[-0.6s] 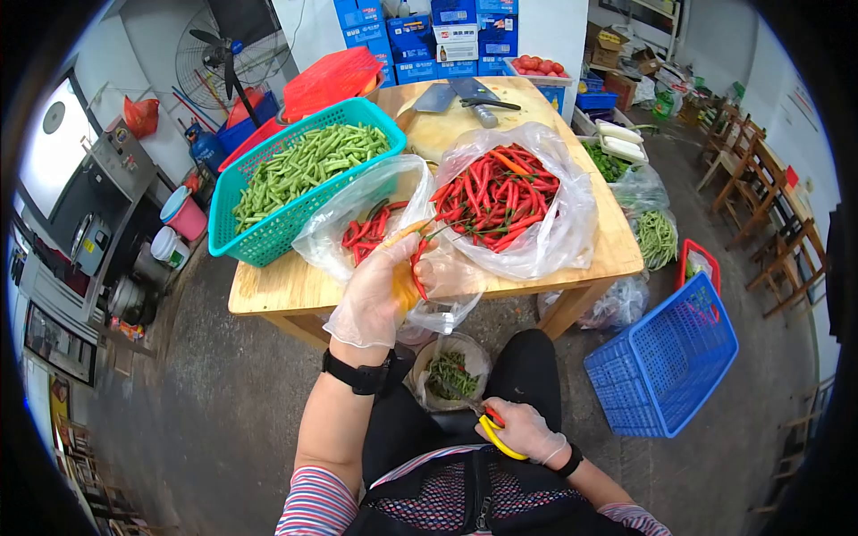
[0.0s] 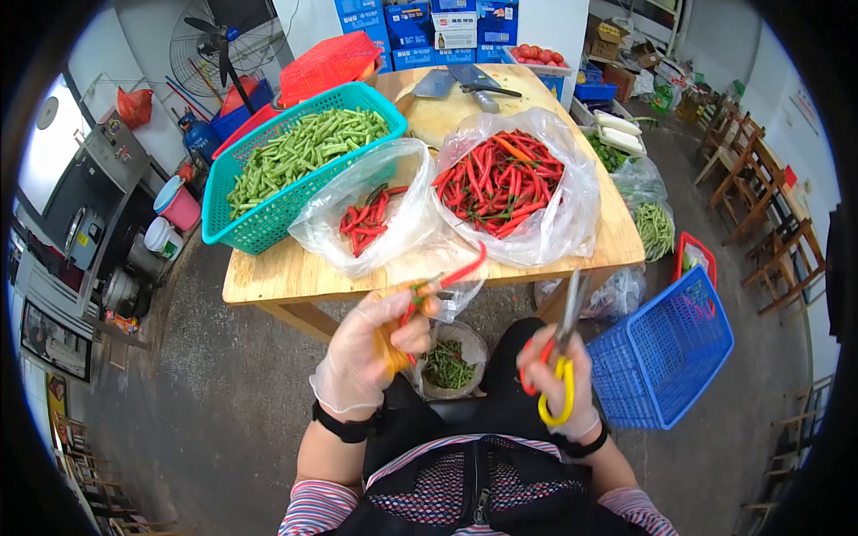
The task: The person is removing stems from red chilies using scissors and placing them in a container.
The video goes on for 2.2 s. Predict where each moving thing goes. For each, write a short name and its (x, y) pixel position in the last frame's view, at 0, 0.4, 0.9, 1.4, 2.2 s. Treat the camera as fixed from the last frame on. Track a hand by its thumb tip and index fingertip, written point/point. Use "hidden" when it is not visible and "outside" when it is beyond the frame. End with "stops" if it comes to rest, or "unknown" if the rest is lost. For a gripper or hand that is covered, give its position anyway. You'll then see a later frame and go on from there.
scissors with yellow and red handles: (560, 351) (562, 312) (506, 363) (505, 359) (489, 400)
handful of red chilies: (413, 308) (431, 345) (454, 344) (421, 340) (416, 353)
left hand: (400, 290)/(431, 279) (423, 331)/(449, 323) (458, 336)/(465, 319) (427, 336)/(430, 327) (420, 347)/(411, 342)
right hand: (530, 365)/(535, 343) (521, 309)/(542, 287) (473, 355)/(487, 343) (473, 369)/(490, 338) (469, 414)/(479, 387)

